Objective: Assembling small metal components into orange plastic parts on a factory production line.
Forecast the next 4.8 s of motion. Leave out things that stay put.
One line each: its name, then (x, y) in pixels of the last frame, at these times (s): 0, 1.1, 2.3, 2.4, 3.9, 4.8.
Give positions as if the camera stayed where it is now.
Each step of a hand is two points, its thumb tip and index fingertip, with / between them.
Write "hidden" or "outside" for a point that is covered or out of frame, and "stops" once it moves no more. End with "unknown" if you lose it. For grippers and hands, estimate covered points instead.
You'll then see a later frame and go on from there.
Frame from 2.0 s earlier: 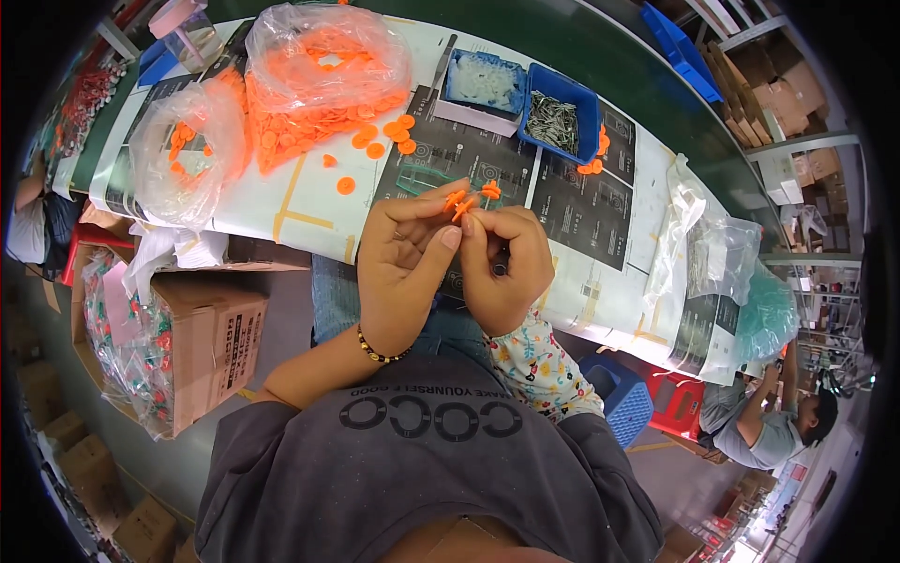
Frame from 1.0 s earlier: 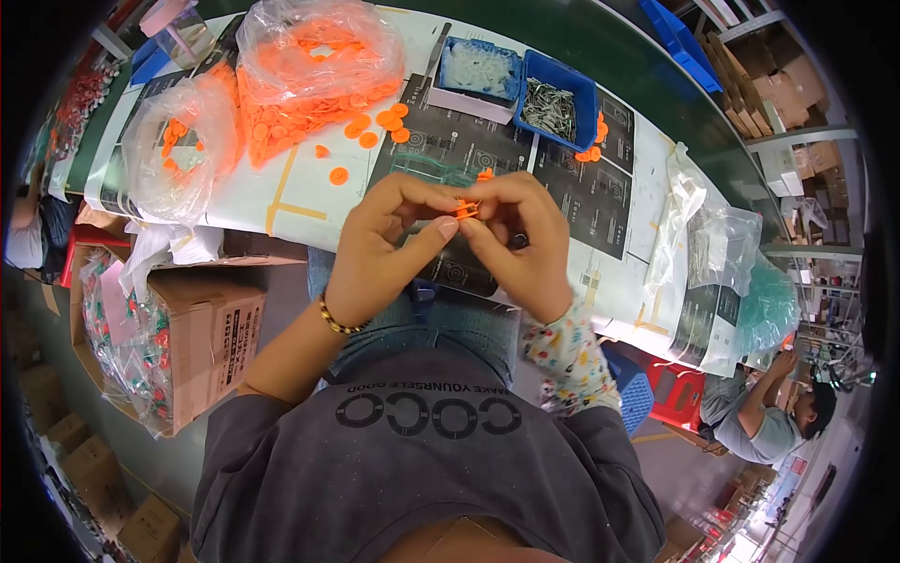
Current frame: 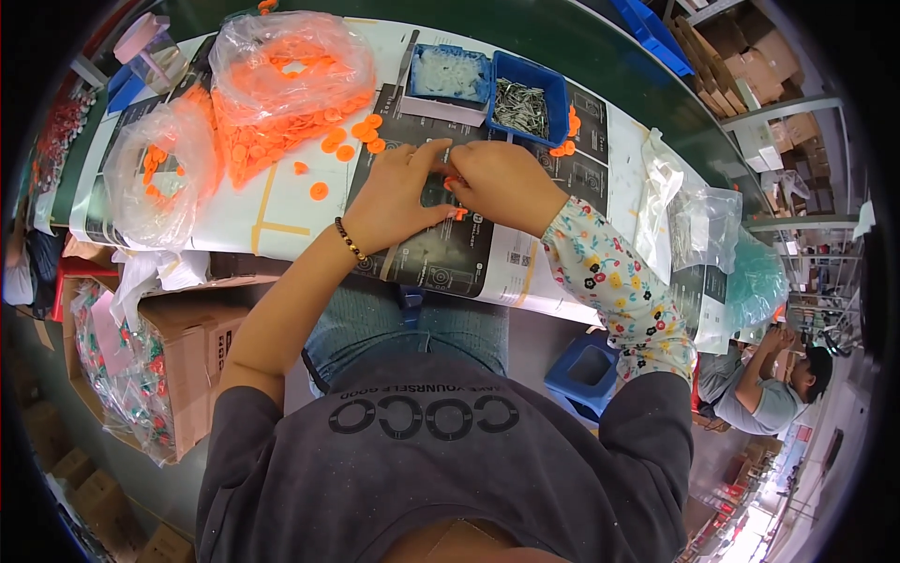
clear green toy chassis with orange wheels: (442, 197) (437, 206) (444, 206) (443, 206) (483, 2) outside
orange discs on a metal pin: (450, 183) (442, 188) (451, 184) (448, 183) (474, 0) outside
left hand: (449, 210)/(449, 143) (447, 223)/(442, 186) (445, 225)/(446, 188) (444, 226)/(445, 188) (461, 13)/outside (475, 107)/(486, 93)
right hand: (456, 185)/(464, 169) (508, 136)/(492, 186) (519, 156)/(501, 202) (512, 154)/(496, 201) (515, 170)/(536, 186) (497, 152)/(515, 168)

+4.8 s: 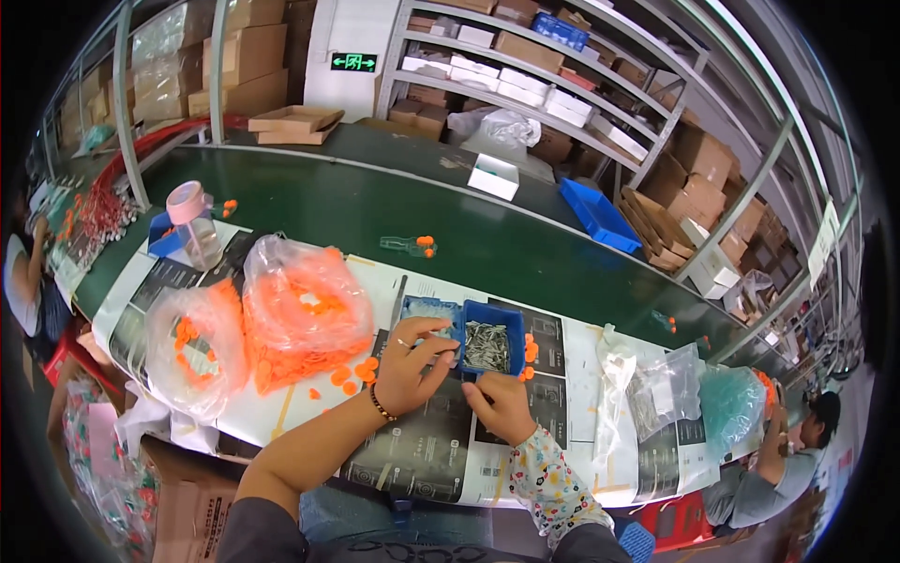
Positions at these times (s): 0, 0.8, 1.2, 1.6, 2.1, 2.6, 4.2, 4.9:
left hand: (445, 356)/(452, 346) (445, 350)/(448, 340) (446, 351)/(448, 343) (443, 348)/(445, 342) (433, 342)/(437, 336) (431, 345)/(435, 341) (424, 342)/(431, 336) (430, 348)/(439, 343)
right hand: (464, 388)/(480, 399) (453, 400)/(469, 411) (462, 401)/(475, 413) (450, 407)/(465, 417) (436, 410)/(456, 418) (428, 413)/(451, 418) unknown

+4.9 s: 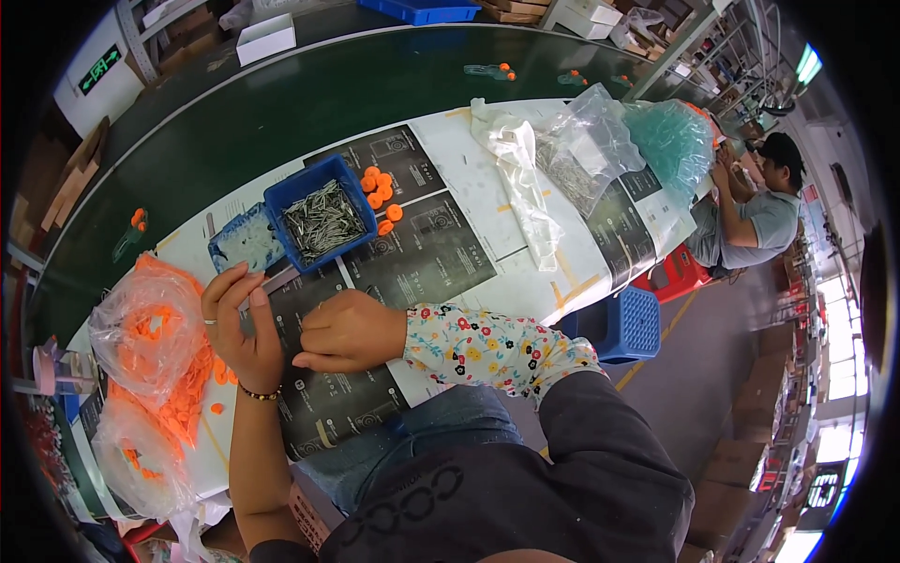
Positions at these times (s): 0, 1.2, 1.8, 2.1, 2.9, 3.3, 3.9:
left hand: (253, 288)/(255, 276) (267, 278)/(265, 268) (279, 275)/(274, 266) (279, 274)/(275, 266) unknown
right hand: (305, 366)/(328, 349) (323, 368)/(342, 354) (325, 352)/(349, 344) stops

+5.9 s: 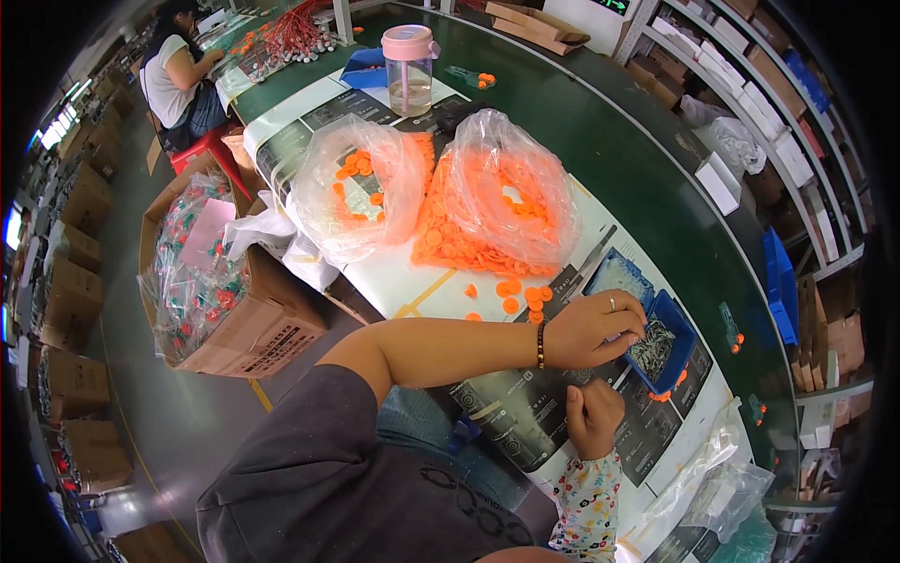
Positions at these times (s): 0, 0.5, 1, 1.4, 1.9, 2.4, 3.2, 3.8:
clear green toy chassis with orange wheels: (731, 327) (731, 327) (731, 327) (731, 327) (731, 327) (731, 327) (712, 281) (580, 382)
left hand: (632, 339)/(638, 335) (631, 340)/(638, 335) (632, 340)/(638, 336) (634, 334)/(638, 329) (632, 348)/(640, 342) (405, 165)/(414, 165) (346, 203)/(356, 197) (348, 201)/(357, 188)

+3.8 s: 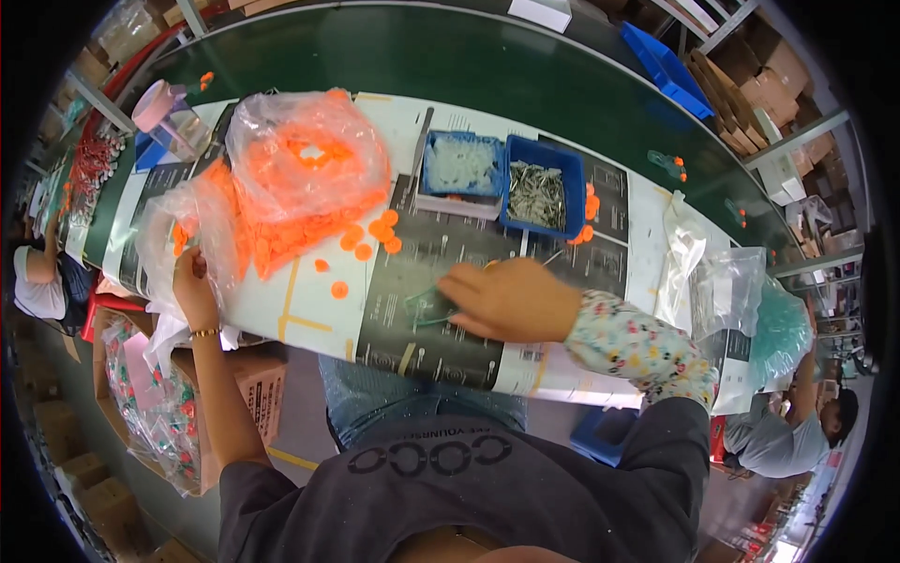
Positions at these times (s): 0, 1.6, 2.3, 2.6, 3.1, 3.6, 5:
clear green toy chassis with orange wheels: (436, 303) (431, 325) stops
small metal hand tool: hidden hidden (483, 279) (482, 289) (515, 275) (553, 296) hidden
orange plastic gear disc: hidden (413, 273) (418, 265) (414, 272) (458, 269) (501, 293) (444, 313)
thin metal pin: hidden hidden (428, 262) (426, 273) (466, 270) (508, 295) hidden
left hand: (203, 265)/(202, 249) (400, 274)/(406, 258) (394, 263)/(411, 257) (393, 269)/(408, 262) (365, 216)/(367, 200) (302, 154)/(304, 154) (427, 305)/(437, 285)
right hand: (468, 318)/(453, 280) (486, 166)/(489, 166) (442, 270)/(444, 261) (442, 279)/(444, 271) (469, 274)/(471, 271) (509, 297)/(512, 295) (456, 315)/(452, 296)

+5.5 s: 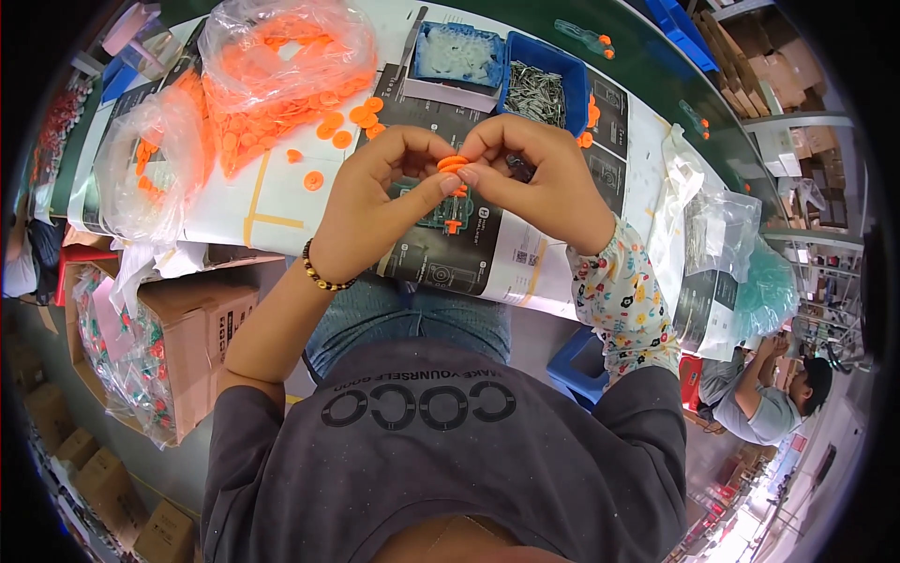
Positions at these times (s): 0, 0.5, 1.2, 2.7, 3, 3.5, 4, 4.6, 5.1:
clear green toy chassis with orange wheels: (435, 210) (427, 207) (439, 211) (446, 215) (446, 215) (450, 214) (447, 214) (443, 211) outside
small metal hand tool: (517, 166) (495, 176) (460, 192) (452, 194) (450, 193) (450, 194) (449, 194) hidden hidden
orange plastic gear disc: (453, 167) (435, 189) (443, 192) (447, 194) (446, 193) (456, 197) (443, 193) (451, 191) outside
orange plastic disc: (450, 160) (434, 185) (442, 188) (447, 189) (445, 188) (455, 192) (442, 188) (451, 187) outside
left hand: (457, 190)/(450, 150) (438, 220)/(438, 141) (438, 226)/(444, 184) (438, 230)/(444, 190) (438, 231)/(444, 188) (439, 232)/(447, 189) (440, 229)/(442, 188) (426, 224)/(441, 179) outside
right hand: (468, 176)/(471, 159) (445, 190)/(453, 174) (528, 122)/(510, 178) (532, 141)/(511, 195) (530, 142)/(509, 194) unknown

